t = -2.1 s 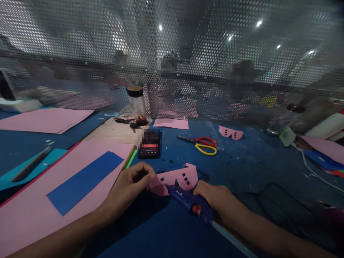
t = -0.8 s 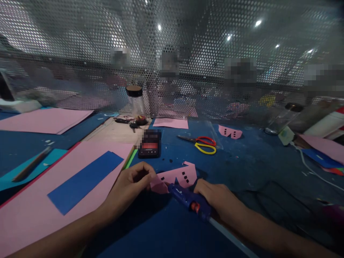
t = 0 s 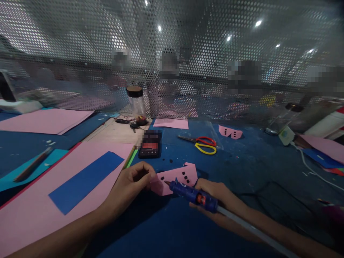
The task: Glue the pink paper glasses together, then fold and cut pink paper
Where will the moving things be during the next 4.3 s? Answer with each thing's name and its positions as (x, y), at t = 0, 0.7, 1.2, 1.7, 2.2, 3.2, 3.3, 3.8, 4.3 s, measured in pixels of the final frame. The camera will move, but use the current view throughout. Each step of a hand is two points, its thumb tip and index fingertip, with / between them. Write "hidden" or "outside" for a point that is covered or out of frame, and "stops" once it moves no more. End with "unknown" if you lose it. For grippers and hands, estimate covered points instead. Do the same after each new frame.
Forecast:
pink paper glasses: (174, 178) (177, 187) (178, 194) (178, 197) (178, 196) (174, 181) (172, 179) stops
blue hot glue gun: (195, 196) (208, 164) (195, 155) (180, 157) (180, 158) (208, 169) (206, 183) (197, 202) (196, 202)
small black paper square: (164, 158) (164, 158) (164, 158) (164, 158) (164, 158) (171, 159) (168, 172) (164, 184) (165, 183)
left hand: (157, 172)/(154, 178) (158, 177)/(155, 184) (158, 179)/(155, 186) (159, 182)/(155, 188) (159, 182)/(155, 188) (156, 175)/(153, 180) stops
right hand: (195, 205)/(199, 203) (202, 180)/(205, 188) (190, 168)/(196, 171) (177, 167)/(184, 171) (178, 167)/(183, 169) (196, 180)/(200, 183) (196, 192)/(202, 195) (197, 208)/(198, 209) (197, 209)/(194, 207)

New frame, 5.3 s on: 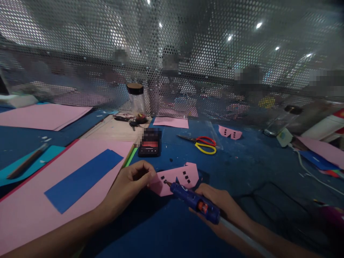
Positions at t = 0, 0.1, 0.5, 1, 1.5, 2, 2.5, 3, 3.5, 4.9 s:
blue hot glue gun: (196, 202) (197, 202) (195, 199) (195, 199) (196, 199) (195, 199) (196, 200) (194, 200) (196, 198) (197, 194)
right hand: (197, 209)/(195, 206) (198, 208)/(195, 206) (198, 206)/(195, 204) (198, 206)/(198, 208) (198, 205)/(199, 208) (196, 204)/(198, 207) (197, 205)/(199, 208) (196, 207)/(199, 210) (197, 204)/(201, 207) (194, 201)/(203, 206)

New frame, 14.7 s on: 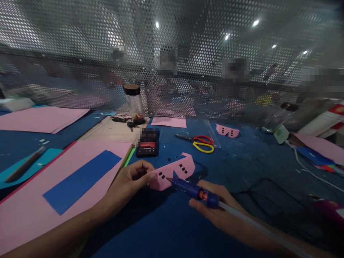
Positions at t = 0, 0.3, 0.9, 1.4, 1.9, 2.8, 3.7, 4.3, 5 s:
pink paper glasses: (171, 171) (172, 171) (176, 184) (179, 196) (179, 197) stops
blue hot glue gun: (196, 192) (199, 187) (212, 169) (197, 147) (178, 149) (178, 150) (189, 155) (186, 165) (185, 166)
small black paper square: (163, 176) (163, 177) (165, 187) (167, 200) stops
left hand: (159, 172)/(153, 175) (158, 172)/(153, 176) (160, 179)/(155, 183) (162, 189)/(158, 195) stops
right hand: (192, 200)/(203, 205) (191, 199)/(194, 201) (201, 184)/(204, 193) (191, 155)/(188, 164) (173, 158)/(171, 159) (172, 159)/(171, 159) (183, 166)/(186, 171) (186, 172)/(194, 173) (185, 173)/(192, 174)

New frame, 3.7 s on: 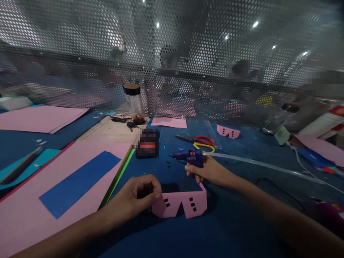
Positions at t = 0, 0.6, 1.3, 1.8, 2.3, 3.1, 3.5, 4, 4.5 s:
pink paper glasses: (181, 201) (180, 202) (180, 203) (180, 200) (173, 178) (173, 176) stops
blue hot glue gun: (190, 157) (186, 167) (186, 167) (190, 162) (211, 179) (198, 205) stops
small black paper square: (167, 204) (167, 205) (167, 206) (167, 203) (164, 183) (163, 182) stops
small black paper square: (168, 163) (168, 163) (168, 163) (171, 159) (174, 169) (167, 185) stops
left hand: (162, 194)/(159, 198) (162, 192)/(159, 198) (162, 193)/(159, 198) (162, 190)/(159, 196) (157, 174)/(154, 181) (156, 174)/(153, 179) stops
right hand: (184, 167)/(187, 173) (187, 175)/(195, 176) (186, 176)/(193, 176) (190, 170)/(193, 170) (202, 189)/(207, 189) (197, 208)/(199, 209) stops

